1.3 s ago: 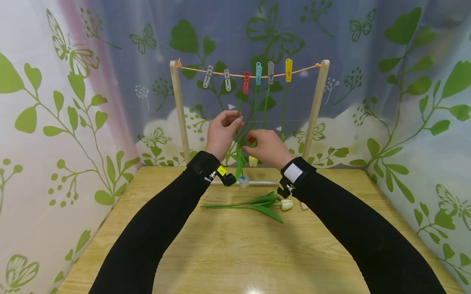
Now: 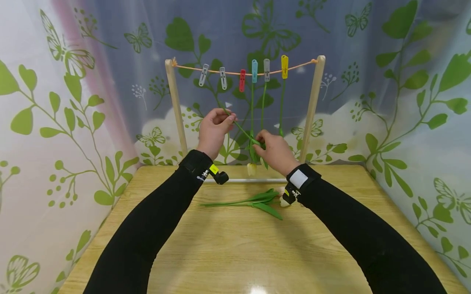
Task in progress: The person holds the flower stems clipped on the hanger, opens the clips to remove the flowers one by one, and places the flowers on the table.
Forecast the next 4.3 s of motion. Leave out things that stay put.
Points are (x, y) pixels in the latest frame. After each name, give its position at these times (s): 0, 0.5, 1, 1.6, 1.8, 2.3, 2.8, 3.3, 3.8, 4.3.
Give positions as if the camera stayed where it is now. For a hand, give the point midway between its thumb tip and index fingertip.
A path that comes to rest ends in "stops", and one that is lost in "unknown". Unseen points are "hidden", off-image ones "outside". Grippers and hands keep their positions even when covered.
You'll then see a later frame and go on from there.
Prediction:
pale blue tulip: (255, 141) (257, 134) (259, 129) (257, 136) (257, 138) (256, 141) (256, 144) (257, 145) (257, 149) (259, 152)
left hand: (233, 117) (227, 123) (227, 130) (225, 138) (225, 140) (226, 143) (225, 146) (226, 147) (224, 151) (228, 154)
right hand: (254, 144) (259, 138) (262, 133) (261, 137) (261, 138) (262, 140) (260, 142) (261, 143) (260, 147) (262, 150)

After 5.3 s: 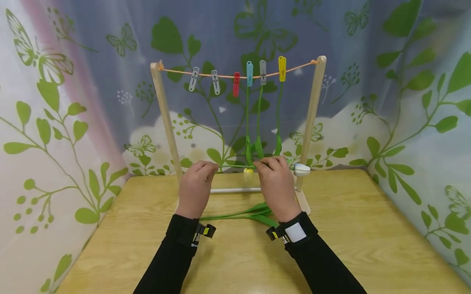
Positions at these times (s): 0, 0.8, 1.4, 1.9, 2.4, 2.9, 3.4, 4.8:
pale blue tulip: (254, 167) (252, 170) (251, 173) (250, 176) (249, 182) (248, 185) (248, 187) (246, 193)
left hand: (219, 168) (219, 170) (220, 174) (220, 177) (220, 181) (220, 182) (219, 185) (219, 194)
right hand: (255, 166) (254, 168) (253, 172) (253, 176) (253, 179) (252, 183) (254, 185) (252, 194)

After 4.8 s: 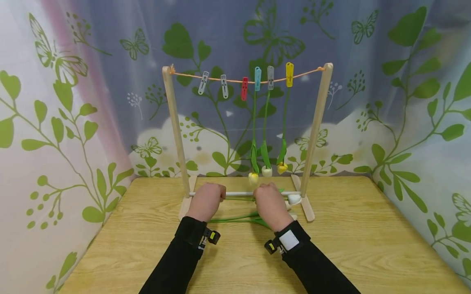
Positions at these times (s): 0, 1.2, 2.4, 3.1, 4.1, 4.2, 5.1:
pale blue tulip: (251, 196) (249, 211) stops
left hand: (224, 196) (220, 205) (221, 211) (230, 202) (235, 169) (236, 162) (243, 119)
right hand: (257, 197) (255, 204) (255, 205) (245, 206) (242, 200) (243, 200) (243, 205)

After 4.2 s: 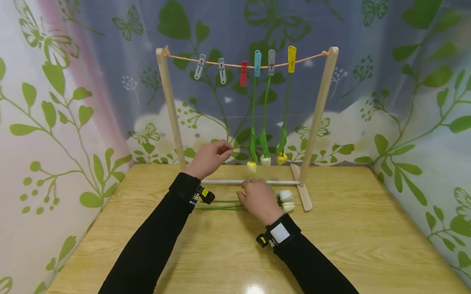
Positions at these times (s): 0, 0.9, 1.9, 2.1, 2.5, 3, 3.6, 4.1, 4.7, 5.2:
pale yellow tulip: (253, 125) (253, 125) (253, 125) (254, 125) (253, 126) (254, 131) (253, 136) stops
left hand: (234, 152) (242, 108) (257, 88) (258, 86) (259, 84) (259, 91) (258, 96) stops
right hand: (241, 190) (241, 195) (240, 196) (240, 197) (240, 197) (239, 197) (239, 198) (241, 191) (255, 158) (261, 116)

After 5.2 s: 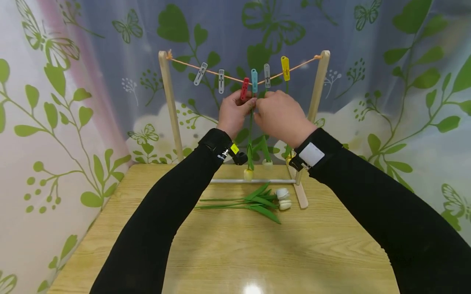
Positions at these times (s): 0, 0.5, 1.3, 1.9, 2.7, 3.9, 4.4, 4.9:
pale yellow tulip: (250, 138) (249, 139) (250, 140) (249, 141) (249, 143) (249, 154) stops
left hand: (256, 100) (255, 101) (256, 101) (255, 102) (255, 104) (256, 117) stops
right hand: (258, 116) (263, 94) (257, 76) (251, 85) (250, 87) (250, 88) stops

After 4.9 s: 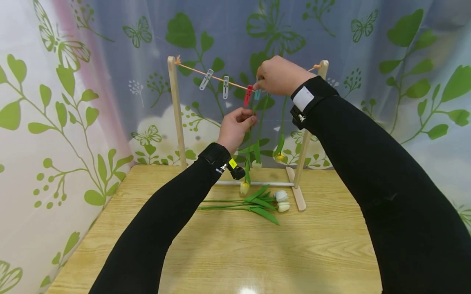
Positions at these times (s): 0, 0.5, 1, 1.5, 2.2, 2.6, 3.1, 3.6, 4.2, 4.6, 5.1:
pale yellow tulip: (248, 154) (248, 151) (245, 150) (244, 150) (247, 147) (247, 146) (247, 147) (247, 145) (249, 143) (255, 141) (259, 130)
light blue clothespin: (258, 91) (255, 79) stops
left hand: (255, 118) (254, 117) (251, 115) (249, 115) (251, 112) (250, 110) (247, 112) (242, 110) (231, 113) (222, 119) (218, 127)
right hand: (254, 92) (250, 75) (251, 97) (253, 122) (245, 157) (243, 159) (245, 161) (246, 160) (251, 155) (258, 148) (265, 135)

